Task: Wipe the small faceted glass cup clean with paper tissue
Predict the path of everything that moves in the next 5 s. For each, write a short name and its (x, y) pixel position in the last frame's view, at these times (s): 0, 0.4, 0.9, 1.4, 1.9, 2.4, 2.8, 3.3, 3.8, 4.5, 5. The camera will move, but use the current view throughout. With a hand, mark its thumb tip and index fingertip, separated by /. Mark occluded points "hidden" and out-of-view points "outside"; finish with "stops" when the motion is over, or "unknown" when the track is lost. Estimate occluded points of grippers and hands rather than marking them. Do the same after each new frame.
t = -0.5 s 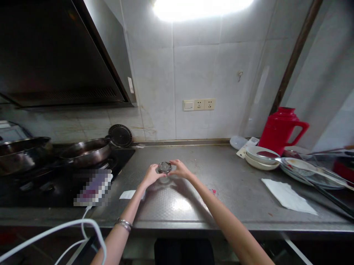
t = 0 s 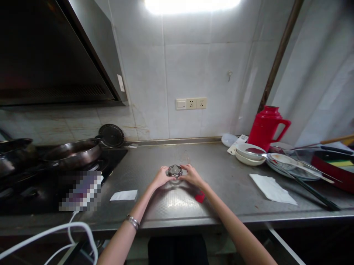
small folded white tissue: (124, 195) (124, 195) (124, 195) (124, 195) (128, 195) (142, 179) (175, 162) (175, 167) (175, 166) (175, 170) (178, 171)
left hand: (176, 179)/(172, 172) (178, 181)/(174, 174) (179, 182)/(175, 176) (157, 179)/(155, 172) (120, 195)/(128, 187) (142, 178)/(143, 180) (176, 162)/(176, 161) (174, 165)/(177, 160) (179, 183)/(173, 164) (180, 184)/(179, 170) (180, 185)/(179, 170)
right hand: (178, 179)/(179, 165) (180, 180)/(181, 167) (181, 181)/(181, 168) (188, 176)/(188, 165) (192, 173)/(189, 166) (190, 169)/(187, 164) (177, 165)/(176, 163) (180, 165)/(177, 167) (180, 170)/(177, 171) (181, 177)/(177, 178) (183, 176)/(180, 176)

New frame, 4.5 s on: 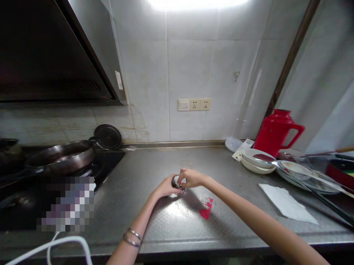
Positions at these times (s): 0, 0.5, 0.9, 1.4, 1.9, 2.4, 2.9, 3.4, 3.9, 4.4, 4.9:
small faceted glass cup: (178, 183) (178, 183) (178, 183) (178, 182) (178, 182) (178, 182) (177, 183) (176, 182) (178, 182) (178, 179) (179, 175)
left hand: (181, 194)/(180, 177) (181, 194)/(180, 177) (181, 194)/(180, 178) (181, 194)/(180, 178) (182, 195)/(179, 177) (181, 194)/(180, 176) (181, 194)/(180, 177) (181, 194)/(179, 177) (182, 194)/(179, 176) (181, 191)/(179, 172) (180, 186)/(178, 167)
right hand: (183, 185)/(179, 186) (185, 184)/(182, 185) (181, 181)/(183, 184) (188, 187)/(187, 189) (184, 189)/(186, 190) (185, 188)/(187, 190) (185, 187)/(187, 187) (180, 188)/(183, 189) (182, 189)/(183, 189) (186, 186)/(184, 183) (191, 183)/(185, 180)

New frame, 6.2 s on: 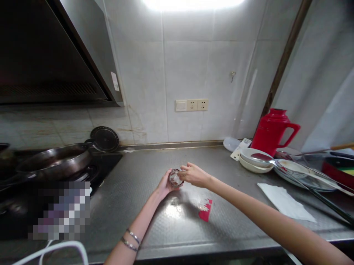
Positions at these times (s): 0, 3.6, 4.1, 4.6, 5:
small faceted glass cup: (176, 178) (174, 171) (173, 172) stops
small folded white tissue: (176, 178) (174, 171) (176, 174) (173, 175) (177, 174)
left hand: (172, 169)/(179, 172) (168, 165)/(175, 166) unknown
right hand: (184, 180)/(183, 181) (181, 179)/(174, 176) (186, 176)/(182, 178) (173, 182)/(172, 180) (183, 179)/(175, 178)

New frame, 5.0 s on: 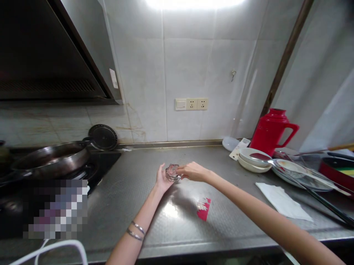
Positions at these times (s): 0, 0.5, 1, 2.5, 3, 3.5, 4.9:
right hand: (181, 178)/(173, 176) (184, 178)/(181, 179) (177, 180)/(174, 176) (184, 179)/(176, 179) (186, 177)/(182, 178) (178, 182)/(174, 178) (177, 171)/(178, 175)

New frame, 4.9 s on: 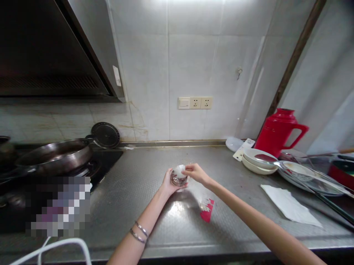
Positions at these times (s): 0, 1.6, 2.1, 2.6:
right hand: (181, 171)/(182, 175) (184, 173)/(177, 174) (190, 174)/(183, 174) (194, 177)/(187, 174)

